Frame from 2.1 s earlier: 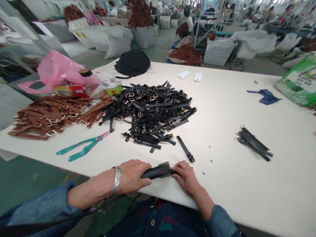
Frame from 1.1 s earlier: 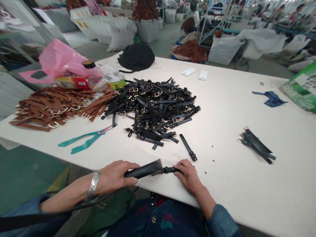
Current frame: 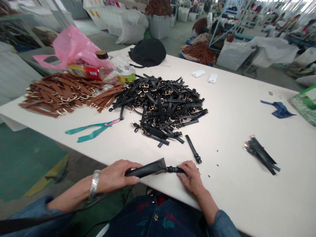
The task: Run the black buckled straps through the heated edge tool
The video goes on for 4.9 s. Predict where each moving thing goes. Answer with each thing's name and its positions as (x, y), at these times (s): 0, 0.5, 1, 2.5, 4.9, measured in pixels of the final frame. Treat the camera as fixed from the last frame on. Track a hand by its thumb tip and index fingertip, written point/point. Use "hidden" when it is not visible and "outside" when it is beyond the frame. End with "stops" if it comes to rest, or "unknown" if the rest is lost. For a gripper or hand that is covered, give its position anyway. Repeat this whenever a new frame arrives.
black corded handheld edge tool: (148, 169) (151, 165) (155, 178) (158, 173) hidden
black buckled strap: (180, 170) (180, 172) (182, 176) (182, 177) hidden
left hand: (140, 180)/(144, 174) (145, 176)/(148, 170) (147, 191)/(148, 188) (151, 184)/(156, 177) unknown
right hand: (179, 174)/(177, 167) (178, 172)/(176, 172) (179, 179)/(176, 178) (179, 179)/(179, 177) (227, 152)/(219, 141)

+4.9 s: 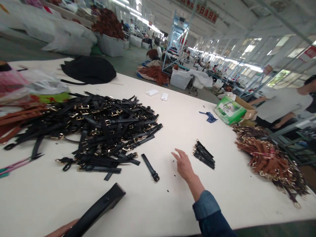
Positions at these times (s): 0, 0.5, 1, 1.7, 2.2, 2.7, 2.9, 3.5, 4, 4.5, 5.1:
black corded handheld edge tool: hidden (92, 217) (94, 210) (77, 210) (76, 227) (81, 221) (80, 223) (85, 228) (88, 228) (90, 227) (101, 221)
black buckled strap: (151, 168) (146, 180) (142, 196) (129, 190) (133, 203) (136, 205) (135, 206) (136, 205) (138, 208) (140, 209) (142, 209)
right hand: (181, 161)/(173, 153) (148, 179)/(146, 181) (141, 201)/(140, 189) (123, 195)/(124, 187) (129, 206)/(125, 196) (127, 203)/(126, 198) (129, 205)/(124, 202) (125, 208)/(129, 202) (135, 210)/(131, 204) (136, 211)/(135, 207) (137, 210)/(135, 205)

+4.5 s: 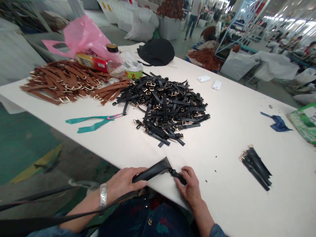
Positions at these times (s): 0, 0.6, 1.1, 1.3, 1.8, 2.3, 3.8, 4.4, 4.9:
black corded handheld edge tool: (153, 171) (158, 172) (158, 172) (161, 170) (155, 174) (154, 173) (159, 172) (160, 170) (157, 182)
left hand: (147, 183)/(150, 176) (152, 182)/(155, 173) (151, 184)/(155, 175) (155, 180)/(158, 172) (151, 186)/(152, 182) (150, 185)/(152, 178) (153, 183)/(156, 174) (155, 182)/(158, 173) (149, 193)/(153, 178)

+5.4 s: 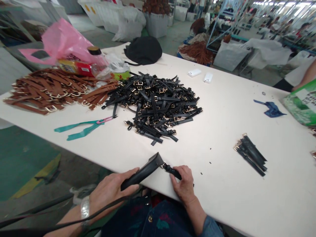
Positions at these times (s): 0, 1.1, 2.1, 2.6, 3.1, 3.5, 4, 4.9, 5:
black corded handheld edge tool: (143, 173) (142, 177) (148, 178) (148, 175) (148, 174) (152, 171) (154, 172) (146, 167) (144, 167)
left hand: (137, 185)/(141, 171) (133, 190)/(139, 175) (138, 187)/(145, 175) (139, 184)/(146, 171) (138, 182)/(145, 170) (144, 180)/(149, 170) (143, 181)/(149, 169) (136, 178)/(144, 168) (135, 179)/(143, 168)
right hand: (173, 174)/(173, 170) (173, 174)/(172, 165) (174, 173)/(170, 167) (174, 172)/(170, 167) (174, 171)/(170, 166) (174, 171)/(170, 166) (174, 171)/(170, 165) (175, 174)/(171, 172) (176, 176)/(171, 176)

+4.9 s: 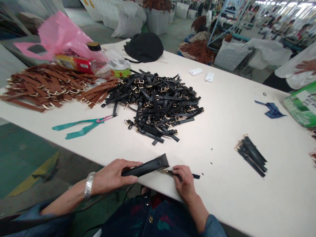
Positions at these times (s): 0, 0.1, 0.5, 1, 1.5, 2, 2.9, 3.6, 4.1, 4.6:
black corded handheld edge tool: (147, 167) (146, 168) (150, 177) (154, 179) (158, 180) (161, 178) (168, 178) (166, 182) (165, 179) (163, 180)
black buckled strap: (180, 174) (179, 174) (182, 178) (182, 178) stops
left hand: (138, 179)/(145, 168) (137, 180)/(145, 169) (143, 189)/(146, 183) unknown
right hand: (176, 174)/(172, 173) (177, 176)/(172, 176) (178, 180)/(174, 181) (177, 179)/(179, 173) (180, 182)/(178, 175) (181, 183)/(179, 176) stops

